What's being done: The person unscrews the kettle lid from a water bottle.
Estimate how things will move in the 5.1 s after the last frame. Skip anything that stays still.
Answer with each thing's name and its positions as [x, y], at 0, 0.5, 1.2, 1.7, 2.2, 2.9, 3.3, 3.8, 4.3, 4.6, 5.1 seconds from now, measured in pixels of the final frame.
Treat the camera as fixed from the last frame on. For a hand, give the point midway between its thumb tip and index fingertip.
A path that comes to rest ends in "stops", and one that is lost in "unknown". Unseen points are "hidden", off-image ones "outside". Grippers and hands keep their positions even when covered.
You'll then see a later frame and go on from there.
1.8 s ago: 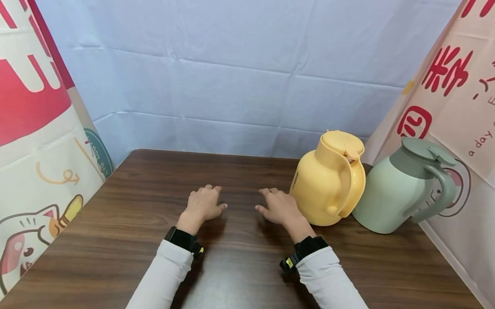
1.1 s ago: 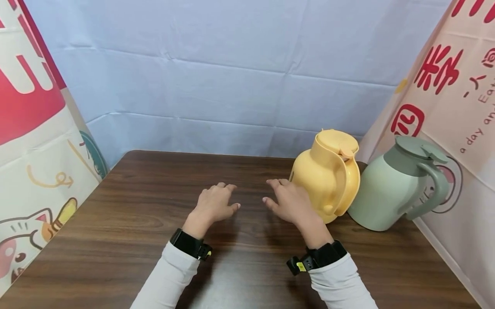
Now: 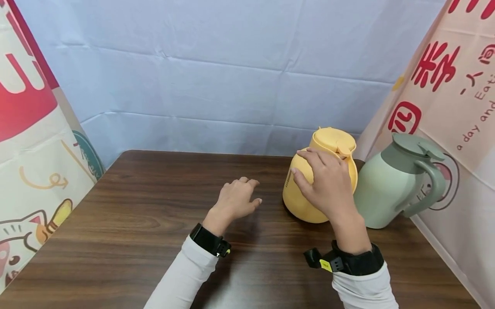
yellow thermos kettle: [318, 180] [318, 180] [318, 180] [317, 180] [316, 180] [307, 180] [289, 181] [275, 184] [264, 189] [257, 192] [249, 192]
yellow and white kettle lid: [334, 141] [334, 141] [334, 141] [334, 141] [334, 141] [324, 140] [303, 141] [285, 144] [272, 147] [265, 149] [256, 149]
left hand: [266, 191] [270, 192] [277, 197] [278, 202] [276, 202] [268, 199] [259, 198] [246, 195] [230, 197] [223, 200] [219, 201]
right hand: [302, 162] [330, 154] [355, 161] [342, 176] [342, 175] [338, 178] [322, 178] [311, 182] [303, 187] [298, 189] [291, 187]

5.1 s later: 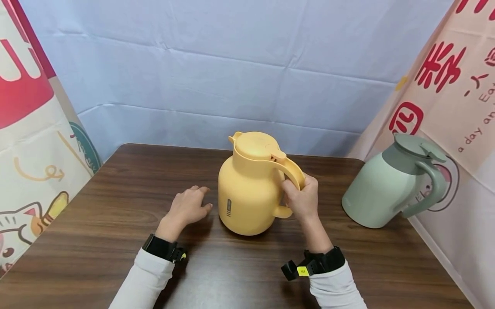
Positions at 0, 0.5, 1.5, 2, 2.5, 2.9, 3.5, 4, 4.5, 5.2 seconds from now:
left hand: [218, 198] [219, 195] [233, 163] [249, 151] [269, 148] [281, 154] [287, 156] stops

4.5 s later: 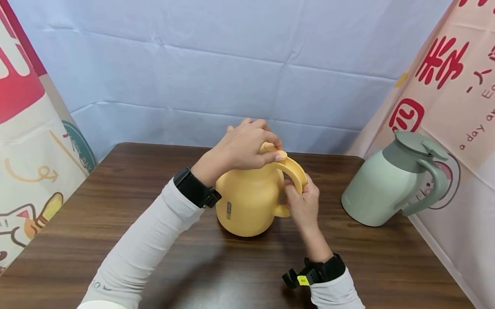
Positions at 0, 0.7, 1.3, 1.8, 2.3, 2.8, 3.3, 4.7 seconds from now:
left hand: [287, 155] [289, 154] [288, 158] [290, 157] [288, 152] [282, 143] [270, 133] [237, 141]

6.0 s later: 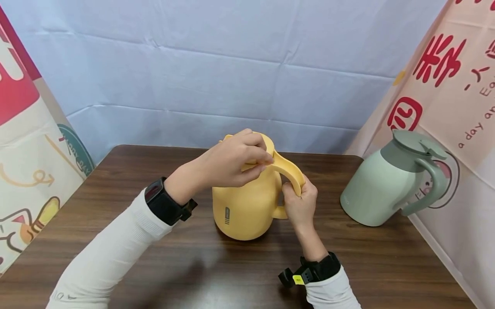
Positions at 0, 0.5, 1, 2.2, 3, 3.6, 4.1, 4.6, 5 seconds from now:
left hand: [272, 166] [287, 156] [290, 143] [255, 127] [235, 134] [232, 140] [234, 142] [254, 146] [273, 149]

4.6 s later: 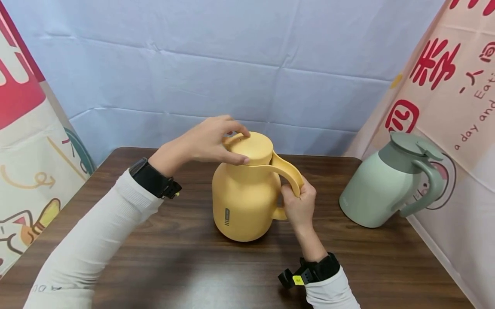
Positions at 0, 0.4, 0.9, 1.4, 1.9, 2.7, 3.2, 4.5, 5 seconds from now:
yellow and white kettle lid: [250, 148] [250, 149] [250, 149] [251, 138] [247, 133] [198, 155] [181, 172] [165, 201] [163, 200]
left hand: [254, 149] [272, 152] [277, 152] [278, 137] [274, 135] [223, 155] [203, 171] [181, 195] [170, 197]

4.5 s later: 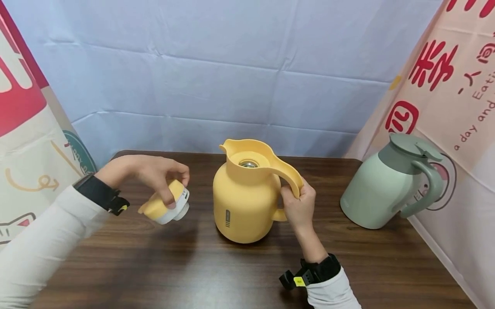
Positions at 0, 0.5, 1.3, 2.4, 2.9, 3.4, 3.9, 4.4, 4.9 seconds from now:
yellow thermos kettle: [245, 197] [245, 196] [246, 198] [246, 197] [246, 197] [249, 179] [254, 164] [255, 155] [255, 152]
yellow and white kettle lid: [168, 204] [166, 203] [176, 202] [191, 222] [192, 222] [198, 210] [205, 192] [212, 180] [215, 176]
left hand: [184, 198] [173, 200] [184, 200] [197, 222] [197, 221] [204, 208] [212, 191] [218, 179] [221, 175]
right hand: [292, 191] [292, 190] [292, 190] [292, 191] [293, 190] [294, 172] [294, 159] [290, 149] [288, 146]

